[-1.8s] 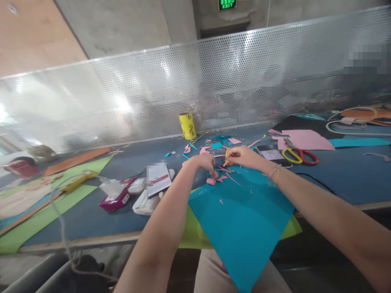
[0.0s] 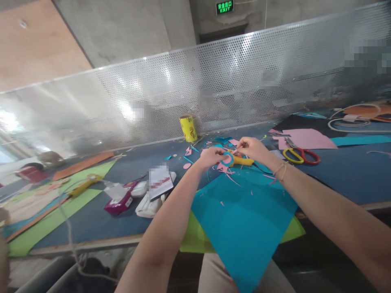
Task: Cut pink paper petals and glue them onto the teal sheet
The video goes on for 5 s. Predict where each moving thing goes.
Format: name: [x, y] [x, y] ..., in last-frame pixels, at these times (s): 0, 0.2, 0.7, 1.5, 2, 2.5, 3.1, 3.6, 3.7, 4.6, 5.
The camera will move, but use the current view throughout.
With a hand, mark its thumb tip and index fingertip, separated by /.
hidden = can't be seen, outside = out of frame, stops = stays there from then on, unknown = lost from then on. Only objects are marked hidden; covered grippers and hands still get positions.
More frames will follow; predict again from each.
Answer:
pink and teal paper flower: [227, 160] [228, 159] [228, 158] [228, 157] [228, 156] [227, 153] [230, 154] [219, 150] [219, 149] hidden hidden
left hand: [230, 158]/[226, 160] [231, 157]/[225, 158] [231, 156]/[226, 156] [232, 155]/[225, 155] [230, 154]/[225, 154] [229, 150]/[225, 151] [231, 151]/[228, 153] [224, 149]/[222, 150] [224, 149]/[223, 151] [226, 153]/[228, 150] [230, 156]/[232, 154]
right hand: [238, 151]/[239, 149] [237, 152]/[239, 150] [236, 152]/[238, 151] [235, 153]/[238, 151] [236, 150]/[237, 147] [235, 142]/[237, 139] [231, 150]/[230, 143] [252, 150]/[254, 147] [250, 144]/[250, 143] [236, 148]/[234, 152] [236, 152]/[241, 157]

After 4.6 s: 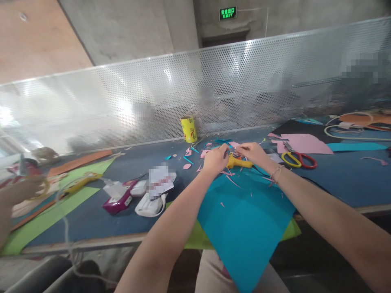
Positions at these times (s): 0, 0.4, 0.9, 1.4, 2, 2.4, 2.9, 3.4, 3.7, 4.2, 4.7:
yellow hot glue gun: [237, 163] [237, 163] [237, 163] [237, 163] [237, 163] [236, 161] [232, 161] [235, 154] [242, 140] [251, 130] [244, 135]
left hand: [226, 155]/[228, 153] [230, 158]/[233, 156] [232, 159]/[235, 155] [228, 158]/[230, 155] [229, 158]/[231, 156] [219, 155]/[217, 150] [217, 162]/[220, 159] unknown
right hand: [236, 150]/[234, 154] [236, 154]/[241, 160] [238, 154]/[241, 159] [240, 152]/[239, 157] [237, 154]/[240, 160] [235, 156]/[236, 159] [240, 167]/[236, 163] [241, 161]/[238, 155] [245, 150]/[243, 145] [251, 142]/[246, 137] [247, 147]/[244, 144]

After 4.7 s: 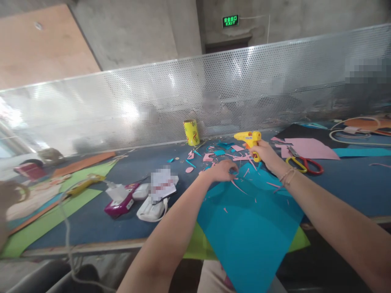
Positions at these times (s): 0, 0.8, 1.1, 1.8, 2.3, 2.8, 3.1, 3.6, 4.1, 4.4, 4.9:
yellow hot glue gun: [249, 139] [249, 140] [244, 143] [252, 137] [246, 141] [243, 143] [242, 143] [245, 140] stops
left hand: [235, 179]/[237, 175] [233, 164]/[235, 163] [234, 161]/[236, 158] [231, 167]/[233, 161] [235, 166]/[235, 159] [236, 163]/[235, 159] [237, 161]/[234, 157] [234, 160]/[234, 152] [239, 158]/[236, 152] [240, 157]/[236, 153] [243, 158]/[240, 155]
right hand: [251, 151]/[247, 147] [244, 152]/[244, 150] [240, 157]/[240, 155] [245, 145]/[244, 144] [240, 155]/[240, 152] [237, 158]/[237, 153] [235, 156]/[235, 151] [236, 153]/[237, 149] [236, 153]/[237, 148] [237, 149]/[238, 149] [239, 147]/[238, 149]

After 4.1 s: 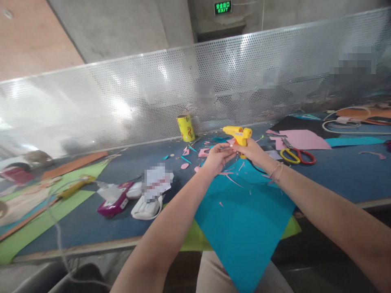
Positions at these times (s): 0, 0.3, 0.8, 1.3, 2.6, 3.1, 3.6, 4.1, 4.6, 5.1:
small pink paper petal: [233, 147] [233, 146] [234, 148] [235, 149] [232, 149] [234, 148] [235, 148] [229, 147] [214, 137] [212, 136]
left hand: [233, 153]/[230, 146] [234, 151]/[230, 147] [237, 151]/[235, 149] [234, 151]/[232, 148] [234, 151]/[230, 149] [236, 152]/[234, 150] [235, 152]/[234, 150] [228, 147]/[226, 145] [214, 140]/[212, 139] [211, 139]/[211, 139]
right hand: [230, 147]/[231, 142] [231, 143]/[232, 143] [233, 141]/[232, 143] [238, 137]/[236, 138] [231, 147]/[233, 141] [232, 144]/[235, 140] [233, 145]/[235, 140] [236, 137]/[238, 139] [237, 141]/[238, 146] [236, 141]/[239, 148]

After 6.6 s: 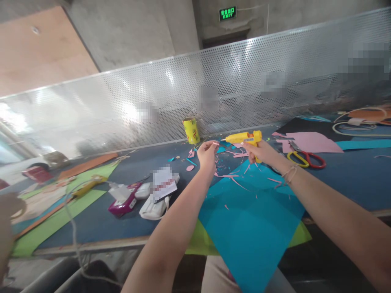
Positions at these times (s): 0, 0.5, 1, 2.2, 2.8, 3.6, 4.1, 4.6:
right hand: [241, 146]/[248, 156] [241, 144]/[250, 152] [244, 140]/[244, 149] [241, 150]/[253, 156] [245, 151]/[255, 155] stops

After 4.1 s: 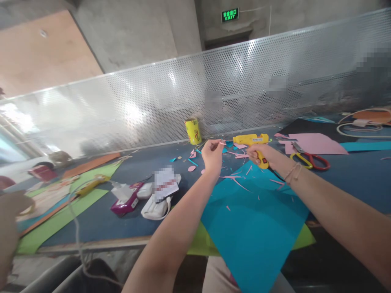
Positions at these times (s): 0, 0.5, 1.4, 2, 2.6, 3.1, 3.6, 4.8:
right hand: [248, 153]/[257, 156] [247, 152]/[257, 156] [248, 150]/[258, 155] [242, 151]/[241, 150] [242, 148]/[249, 153] [243, 149]/[249, 153] [241, 152]/[243, 156] [241, 150]/[248, 155]

